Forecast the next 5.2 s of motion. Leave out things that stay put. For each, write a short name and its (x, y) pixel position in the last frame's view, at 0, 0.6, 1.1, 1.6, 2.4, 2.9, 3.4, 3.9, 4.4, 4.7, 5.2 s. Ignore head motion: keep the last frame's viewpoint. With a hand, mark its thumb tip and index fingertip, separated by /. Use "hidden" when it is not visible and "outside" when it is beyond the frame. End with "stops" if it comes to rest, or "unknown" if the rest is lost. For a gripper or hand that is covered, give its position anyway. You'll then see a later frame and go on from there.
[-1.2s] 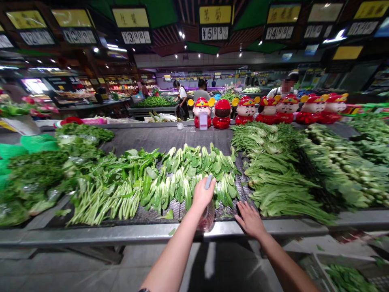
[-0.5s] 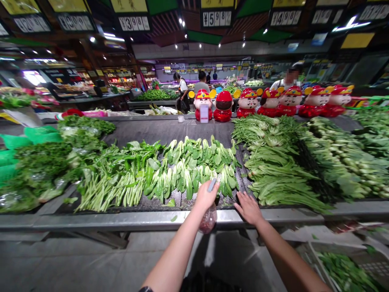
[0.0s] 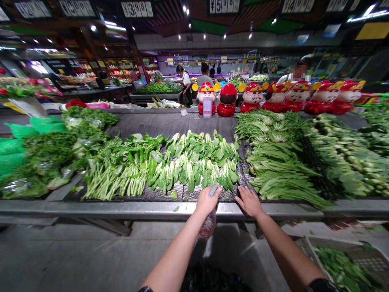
clear pink spray bottle: (208, 221) (205, 229) (195, 213) (191, 219) (180, 220) (175, 222) (168, 220) (157, 215) (150, 210) (148, 198) (138, 200)
left hand: (221, 189)/(221, 194) (221, 195)/(220, 202) (207, 189)/(208, 186) (194, 189)/(198, 190) (183, 189)/(187, 193) (179, 191)/(183, 194) (175, 189)/(178, 192) (167, 185)/(171, 186) (159, 180)/(163, 183) (153, 172)/(158, 171) (146, 170)/(148, 176)

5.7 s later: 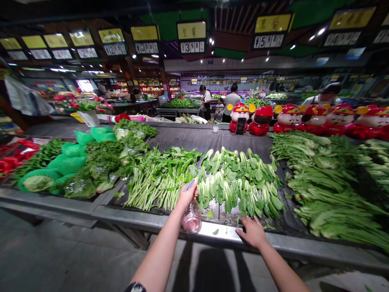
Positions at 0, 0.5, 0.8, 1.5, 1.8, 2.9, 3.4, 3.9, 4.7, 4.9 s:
clear pink spray bottle: (191, 213) (189, 215) (189, 220) (197, 235) (199, 234) (183, 230) (173, 239) (169, 244) (147, 248) (147, 241)
left hand: (197, 181)/(198, 189) (195, 184)/(197, 190) (198, 188)/(199, 195) (212, 203)/(214, 205) (212, 201)/(215, 205) (194, 198)/(196, 202) (187, 204)/(190, 204) (183, 207)/(186, 208) (163, 211)/(165, 218) (159, 208)/(164, 210)
right hand: (238, 229)/(240, 220) (238, 229)/(240, 221) (238, 229)/(240, 221) (238, 229)/(240, 220) (238, 229)/(241, 220) (238, 229)/(240, 222) (237, 229)/(241, 223) (215, 227)/(217, 210) (202, 243)/(203, 216) (202, 243)/(203, 217)

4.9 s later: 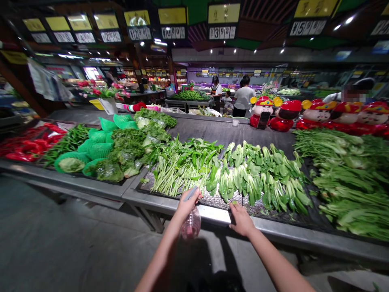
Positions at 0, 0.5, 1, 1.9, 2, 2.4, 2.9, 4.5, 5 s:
clear pink spray bottle: (191, 219) (188, 203) (189, 196) (171, 189) (170, 187) (164, 186) (154, 187) (116, 200) (113, 213)
left hand: (200, 190)/(202, 193) (189, 172)/(194, 176) (192, 169)/(194, 177) (175, 161)/(178, 167) (174, 160)/(177, 166) (168, 160)/(173, 166) (160, 162)/(165, 167) (127, 173)/(133, 178) (130, 186)/(131, 194)
right hand: (232, 227)/(230, 203) (233, 226)/(230, 205) (235, 224)/(230, 205) (217, 206)/(216, 193) (214, 206)/(213, 193) (204, 211)/(205, 199) (203, 211)/(205, 195) unknown

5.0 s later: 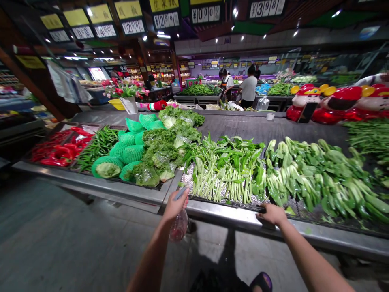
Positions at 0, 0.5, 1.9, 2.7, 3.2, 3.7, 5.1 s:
clear pink spray bottle: (179, 221) (182, 228) (202, 226) (238, 199) (243, 200) (252, 198) (290, 216)
left hand: (190, 190)/(189, 199) (194, 194)/(193, 203) (219, 196)/(217, 207) (244, 172)/(244, 173) (250, 169)/(248, 174) (257, 168)/(256, 175) (303, 190)/(296, 189)
right hand: (259, 213)/(261, 208) (259, 215)/(261, 210) (258, 213)/(261, 208) (260, 213)/(260, 204) (259, 212)/(258, 202) (279, 206)/(275, 191) (286, 209)/(287, 186)

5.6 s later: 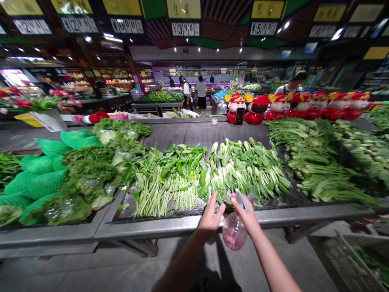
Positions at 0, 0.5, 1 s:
clear pink spray bottle: (235, 227) (248, 236) (258, 225)
left hand: (225, 206)/(218, 192) (225, 210)/(216, 194) (248, 219)/(234, 193)
right hand: (233, 200)/(232, 195) (241, 202)/(237, 207) (256, 195)/(251, 190)

